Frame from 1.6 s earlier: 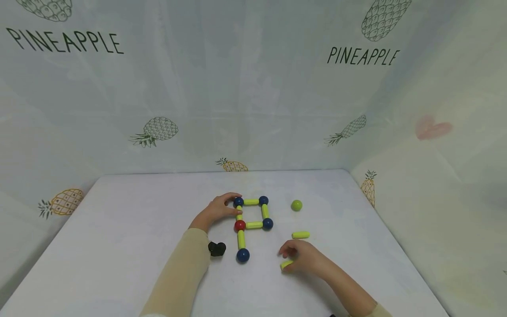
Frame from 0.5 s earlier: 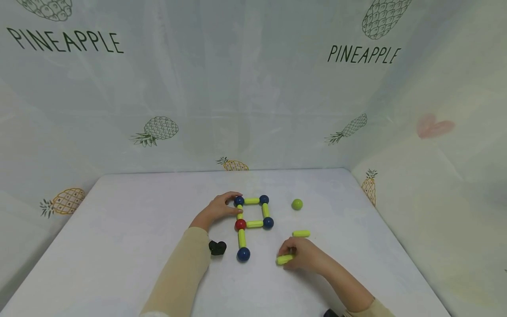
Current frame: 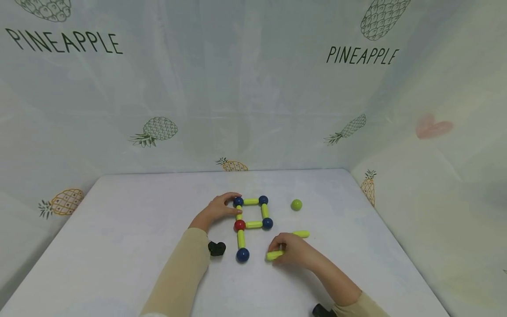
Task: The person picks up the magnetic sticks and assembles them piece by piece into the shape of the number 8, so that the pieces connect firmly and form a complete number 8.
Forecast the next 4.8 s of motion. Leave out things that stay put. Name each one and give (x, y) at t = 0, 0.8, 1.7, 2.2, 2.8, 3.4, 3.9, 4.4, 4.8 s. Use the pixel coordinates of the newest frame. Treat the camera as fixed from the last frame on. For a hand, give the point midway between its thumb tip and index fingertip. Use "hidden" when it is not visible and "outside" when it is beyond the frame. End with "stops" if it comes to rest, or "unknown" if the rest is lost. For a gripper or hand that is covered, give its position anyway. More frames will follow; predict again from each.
lime green magnetic stick: (275, 255) (263, 252) stops
right hand: (273, 263) (259, 260) (254, 260) (266, 245) (277, 234) (291, 218) (298, 209) stops

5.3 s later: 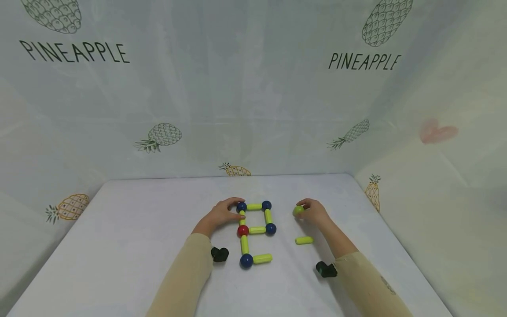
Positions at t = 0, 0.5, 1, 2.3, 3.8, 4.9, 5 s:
lime green magnetic ball: (299, 211) (294, 217) (289, 225) (284, 243) (279, 255) stops
right hand: (300, 213) (293, 220) (288, 229) (284, 249) (277, 260) (281, 259) (284, 256)

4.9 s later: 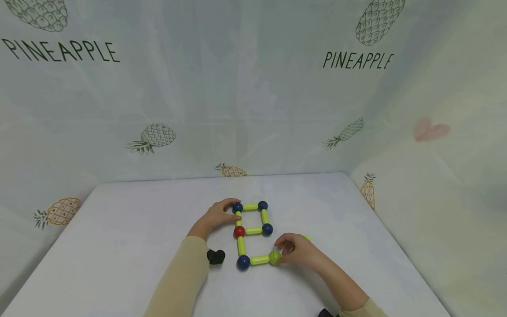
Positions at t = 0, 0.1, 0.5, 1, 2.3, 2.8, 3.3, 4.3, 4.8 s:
lime green magnetic stick: (302, 240) (302, 240) (302, 240) (302, 240) (298, 240) (293, 239) (286, 240) (275, 236) (273, 238)
right hand: (277, 259) (280, 257) (289, 252) (298, 247) (297, 246) (293, 247) (284, 247) (274, 237) (271, 238)

